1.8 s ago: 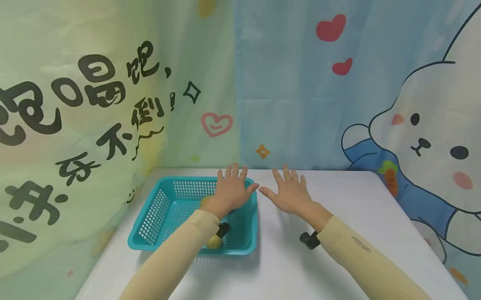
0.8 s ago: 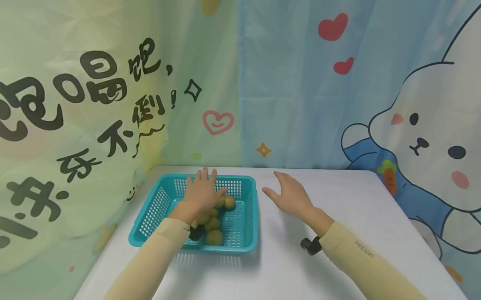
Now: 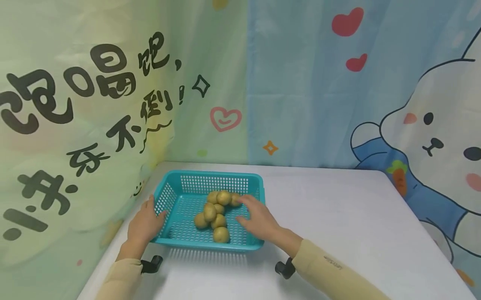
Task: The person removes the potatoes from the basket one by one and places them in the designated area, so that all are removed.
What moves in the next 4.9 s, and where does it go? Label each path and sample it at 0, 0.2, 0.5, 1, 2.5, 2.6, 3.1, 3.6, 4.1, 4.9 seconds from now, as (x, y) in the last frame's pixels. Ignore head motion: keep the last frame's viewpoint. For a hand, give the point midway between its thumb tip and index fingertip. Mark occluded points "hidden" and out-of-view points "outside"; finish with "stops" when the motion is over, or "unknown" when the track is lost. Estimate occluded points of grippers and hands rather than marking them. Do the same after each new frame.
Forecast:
small yellow potato: (210, 213) (210, 213) (210, 213) (209, 212) (245, 201) (252, 200) (276, 206) (283, 211) (279, 208) (281, 207)
right hand: (241, 207) (231, 209) (222, 207) (213, 209) (247, 198) (254, 199) (278, 204) (286, 207) (283, 204) (292, 205)

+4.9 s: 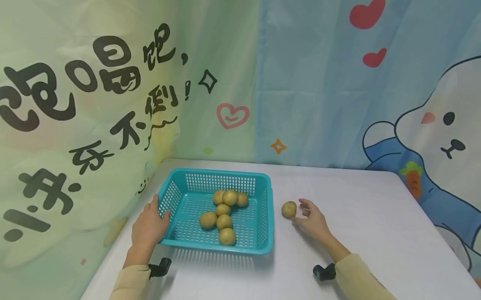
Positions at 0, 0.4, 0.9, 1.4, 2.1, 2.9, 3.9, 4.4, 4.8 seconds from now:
small yellow potato: (230, 197) (230, 197) (230, 197) (230, 197) (230, 197) (230, 197) (233, 189) (250, 192) (265, 201)
right hand: (300, 207) (303, 202) (272, 191) (254, 185) (240, 187) (232, 195) (235, 186) (251, 188) (266, 198)

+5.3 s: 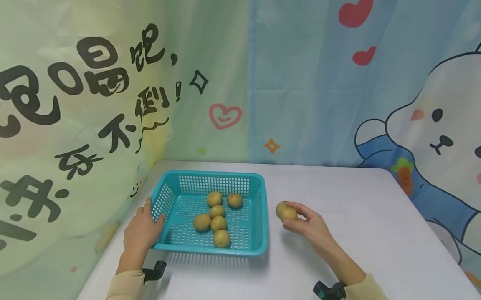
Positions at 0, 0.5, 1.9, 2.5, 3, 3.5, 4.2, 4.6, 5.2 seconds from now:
small yellow potato: (289, 214) (309, 226) (307, 214) stops
right hand: (288, 210) (309, 221) (310, 210) (312, 211) (316, 213) (299, 209) (255, 212) (232, 216) (224, 229)

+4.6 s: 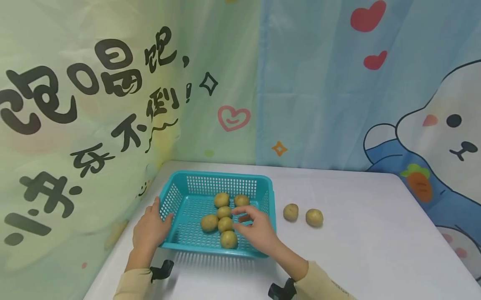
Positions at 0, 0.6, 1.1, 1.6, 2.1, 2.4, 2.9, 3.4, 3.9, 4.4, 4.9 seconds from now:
small yellow potato: (228, 239) (228, 239) (228, 238) (225, 240) (225, 241) (226, 241) (232, 231) (248, 226) (285, 218) (304, 234) (325, 240)
right hand: (239, 217) (231, 230) (229, 234) (230, 241) (231, 243) (231, 241) (235, 230) (250, 225) (286, 216) (306, 232) (326, 235)

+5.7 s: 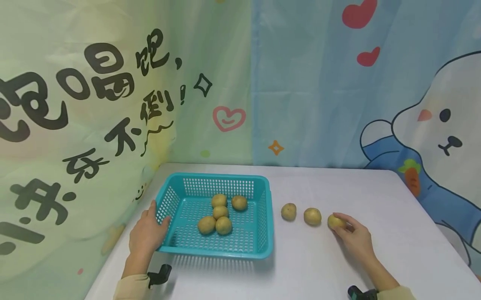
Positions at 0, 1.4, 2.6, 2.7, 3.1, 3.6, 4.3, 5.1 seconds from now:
right hand: (337, 218) (346, 214) (268, 198) (262, 198) (249, 198) (242, 198) (240, 188) (242, 200)

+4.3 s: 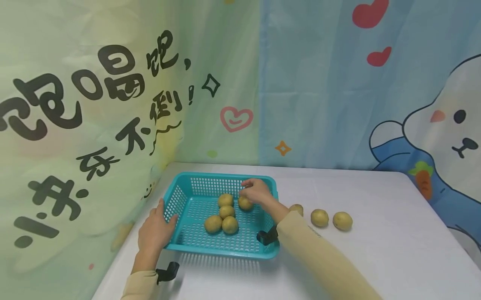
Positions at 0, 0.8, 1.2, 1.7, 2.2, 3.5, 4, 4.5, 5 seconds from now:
small yellow potato: (246, 203) (244, 204) (241, 205) (241, 206) (240, 199) (280, 212) (298, 226) (298, 233) (296, 235)
right hand: (247, 188) (248, 200) (244, 205) (244, 205) (244, 198) (281, 209) (300, 221) (301, 229) (299, 231)

